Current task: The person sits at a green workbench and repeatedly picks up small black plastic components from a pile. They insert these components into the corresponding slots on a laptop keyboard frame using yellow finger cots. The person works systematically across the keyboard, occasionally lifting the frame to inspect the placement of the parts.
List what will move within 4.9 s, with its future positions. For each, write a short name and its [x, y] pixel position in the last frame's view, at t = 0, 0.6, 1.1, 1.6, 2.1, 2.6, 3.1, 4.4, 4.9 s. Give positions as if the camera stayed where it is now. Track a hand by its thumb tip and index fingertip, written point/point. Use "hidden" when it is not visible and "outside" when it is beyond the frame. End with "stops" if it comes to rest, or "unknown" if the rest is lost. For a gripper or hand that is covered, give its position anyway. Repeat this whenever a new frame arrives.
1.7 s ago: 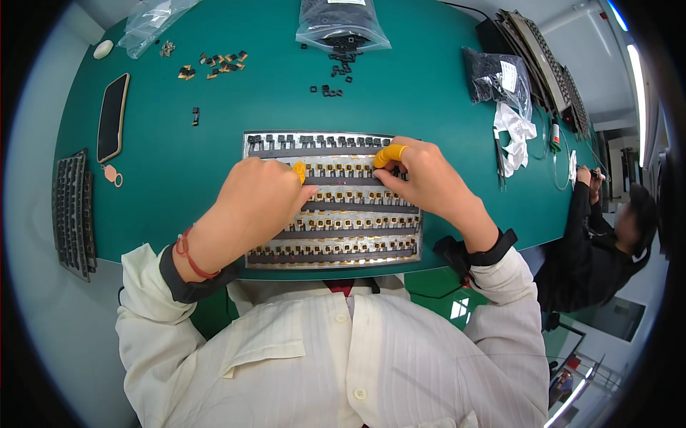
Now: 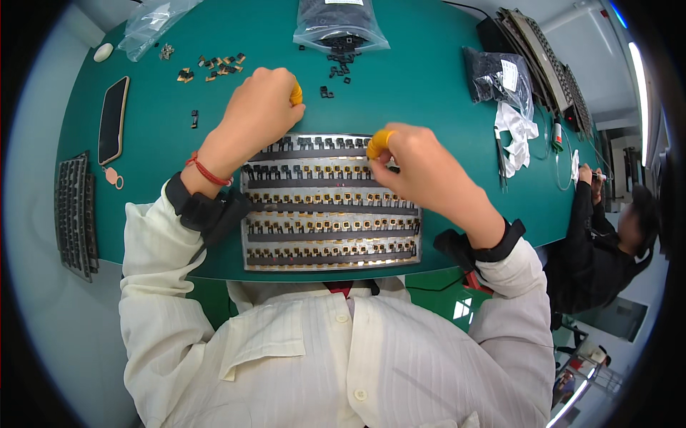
bunch of small black plastic components: [341, 64] [341, 64] [341, 64] [341, 64] [341, 64] [341, 64] [341, 64] [340, 54] [331, 83]
small black plastic cap: [298, 105] [309, 166] [305, 171] hidden hidden hidden hidden hidden hidden
small black plastic cap: [371, 159] [363, 181] hidden hidden hidden hidden hidden hidden hidden
small black plastic cap: hidden hidden hidden [327, 95] [293, 96] [313, 105] [320, 158] hidden hidden
small black plastic cap: hidden hidden [332, 91] [359, 104] [339, 105] [366, 159] [358, 175] hidden hidden
left hand: [296, 105]/[287, 97] [308, 169]/[304, 161] [311, 186]/[275, 181] [325, 103]/[313, 90] [292, 102]/[287, 91] [315, 109]/[309, 96] [316, 160]/[314, 151] [333, 75]/[315, 47] [296, 86]/[290, 78]
right hand: [376, 155]/[379, 149] [360, 187]/[381, 190] [339, 99]/[343, 88] [366, 110]/[362, 99] [343, 108]/[345, 99] [370, 161]/[377, 155] [352, 190]/[376, 195] [345, 69]/[353, 60] [345, 63]/[336, 51]

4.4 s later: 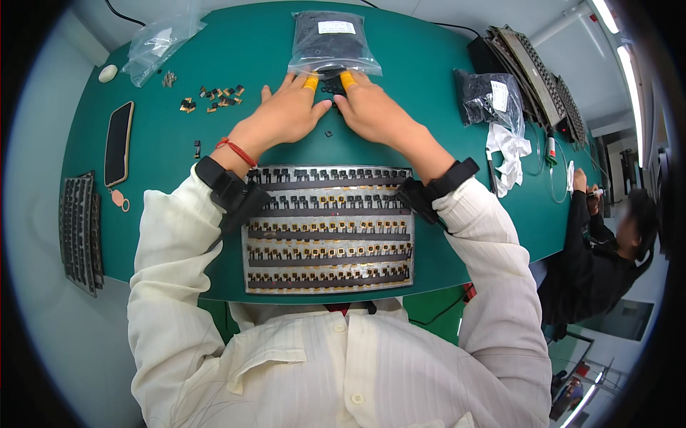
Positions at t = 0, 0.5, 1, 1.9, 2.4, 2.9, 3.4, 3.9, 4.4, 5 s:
bunch of small black plastic components: [331, 88] [312, 122] stops
small black plastic cap: hidden hidden hidden hidden [298, 143] [269, 139] [287, 145] [317, 188] [326, 210] hidden
small black plastic cap: hidden hidden hidden hidden hidden [333, 146] [342, 147] [339, 146] [340, 195] [338, 204]
left hand: [326, 106]/[309, 77] [291, 119]/[286, 110] [283, 137]/[272, 121] [286, 121]/[291, 113] [295, 147]/[289, 133] [269, 143]/[265, 132] [282, 146]/[282, 137] [315, 190]/[309, 180] [324, 223]/[309, 222] [296, 145]/[289, 132]
right hand: [338, 99]/[346, 89] [337, 94]/[329, 81] [303, 63]/[314, 46] [369, 111]/[366, 103] [356, 120]/[352, 109] [333, 151]/[341, 142] [347, 151]/[347, 140] [341, 148]/[345, 141] [347, 197]/[356, 193] [337, 223]/[358, 225]

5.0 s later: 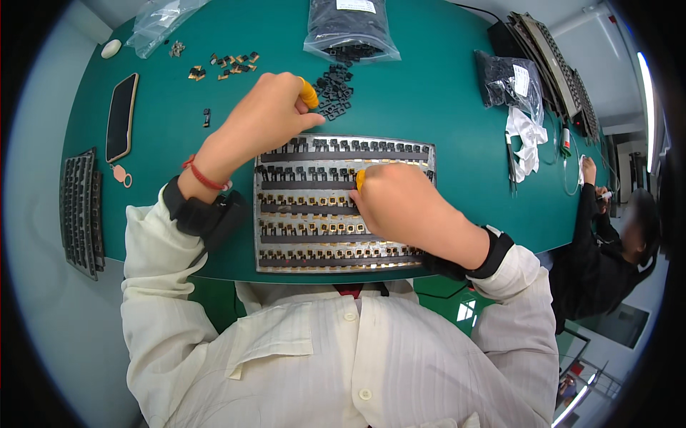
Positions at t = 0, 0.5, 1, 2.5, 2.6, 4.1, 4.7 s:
small black plastic cap: [317, 110] [311, 105] [313, 111] [359, 180] [357, 178] hidden hidden
small black plastic cap: hidden [340, 120] [356, 115] [420, 204] [419, 205] hidden hidden
small black plastic cap: hidden hidden hidden hidden hidden [279, 139] [268, 199]
small black plastic cap: hidden hidden hidden hidden hidden [354, 116] [419, 190]
left hand: [315, 114]/[307, 101] [303, 109]/[296, 105] [310, 113]/[306, 106] [358, 192]/[327, 192] [356, 191]/[324, 190] [275, 141]/[273, 133] [264, 209]/[248, 208]
right hand: [356, 198]/[378, 201] [347, 121]/[349, 114] [361, 118]/[360, 110] [423, 213]/[437, 219] [422, 216]/[439, 224] [358, 119]/[362, 111] [423, 196]/[428, 184]

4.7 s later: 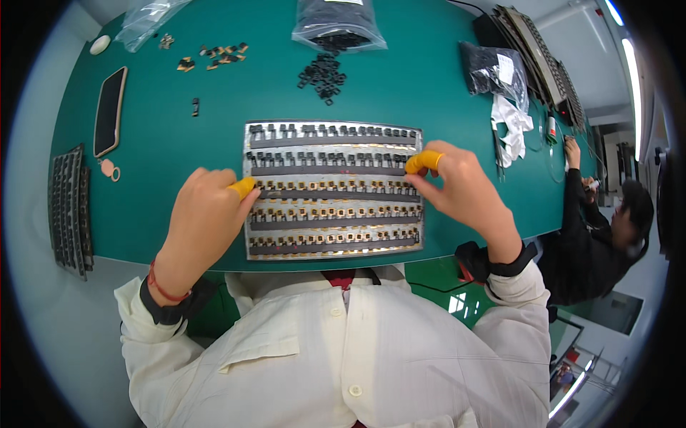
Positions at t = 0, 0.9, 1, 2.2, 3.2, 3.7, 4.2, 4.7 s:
small black plastic cap: [407, 174] [406, 188] [406, 188] hidden hidden hidden hidden hidden
small black plastic cap: hidden hidden [326, 93] [289, 104] [262, 198] hidden hidden hidden
small black plastic cap: hidden hidden hidden [333, 105] [399, 186] [393, 192] hidden hidden
left hand: [253, 197]/[237, 197] [317, 99]/[312, 84] [322, 98]/[317, 85] [288, 106]/[281, 99] [268, 209]/[237, 218] [287, 96]/[276, 83] [292, 96]/[283, 90] [292, 99]/[291, 87]
right hand: [412, 180]/[416, 169] [404, 176]/[420, 177] [389, 137]/[398, 134] [338, 108]/[340, 99] [405, 193]/[410, 183] [391, 204]/[417, 212] [344, 100]/[356, 88] [356, 94]/[357, 89]

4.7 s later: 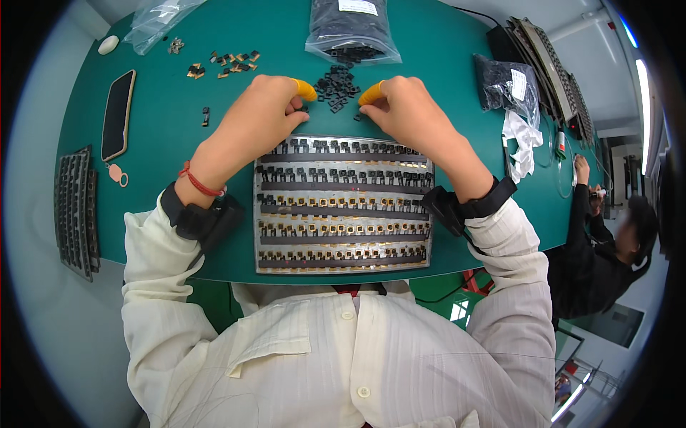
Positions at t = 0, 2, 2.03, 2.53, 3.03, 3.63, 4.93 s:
small black plastic cap: hidden [331, 106] [331, 106] [304, 116] [298, 113] [293, 199] hidden
small black plastic cap: hidden hidden hidden [339, 111] [347, 111] [353, 115] hidden
left hand: [303, 111]/[301, 99] [329, 110]/[313, 98] [330, 108]/[315, 97] [299, 116]/[299, 108] [293, 116]/[292, 104] [287, 204]/[285, 198] [324, 106]/[322, 98]
right hand: [368, 108]/[369, 102] [396, 169]/[408, 168] [393, 158]/[404, 157] [340, 115]/[348, 109] [352, 115]/[356, 107] [354, 120]/[359, 109] [378, 130]/[384, 123]

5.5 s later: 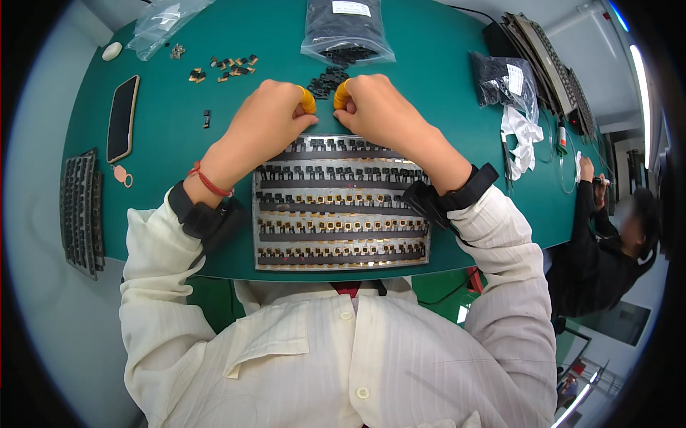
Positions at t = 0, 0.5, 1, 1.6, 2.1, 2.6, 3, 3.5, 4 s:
small black plastic cap: [313, 114] [313, 122] [301, 198] hidden hidden hidden hidden hidden hidden
small black plastic cap: [337, 110] [382, 198] [375, 206] hidden hidden hidden hidden hidden hidden
small black plastic cap: hidden hidden hidden hidden [310, 108] [291, 109] [303, 115] [312, 183] [315, 212]
small black plastic cap: hidden hidden hidden [325, 95] [341, 107] [332, 110] [383, 186] [367, 204] hidden
left hand: [308, 118]/[303, 107] [311, 125]/[304, 117] [300, 203]/[294, 194] [303, 184]/[280, 172] [310, 115]/[302, 106] [287, 113]/[284, 101] [296, 115]/[302, 103] [307, 185]/[304, 176] [320, 229]/[296, 229]
right hand: [340, 114]/[343, 106] [388, 202]/[393, 198] [367, 220]/[395, 225] [329, 99]/[332, 90] [345, 112]/[345, 101] [335, 114]/[339, 105] [388, 187]/[391, 177] [363, 217]/[384, 222] [356, 133]/[362, 127]

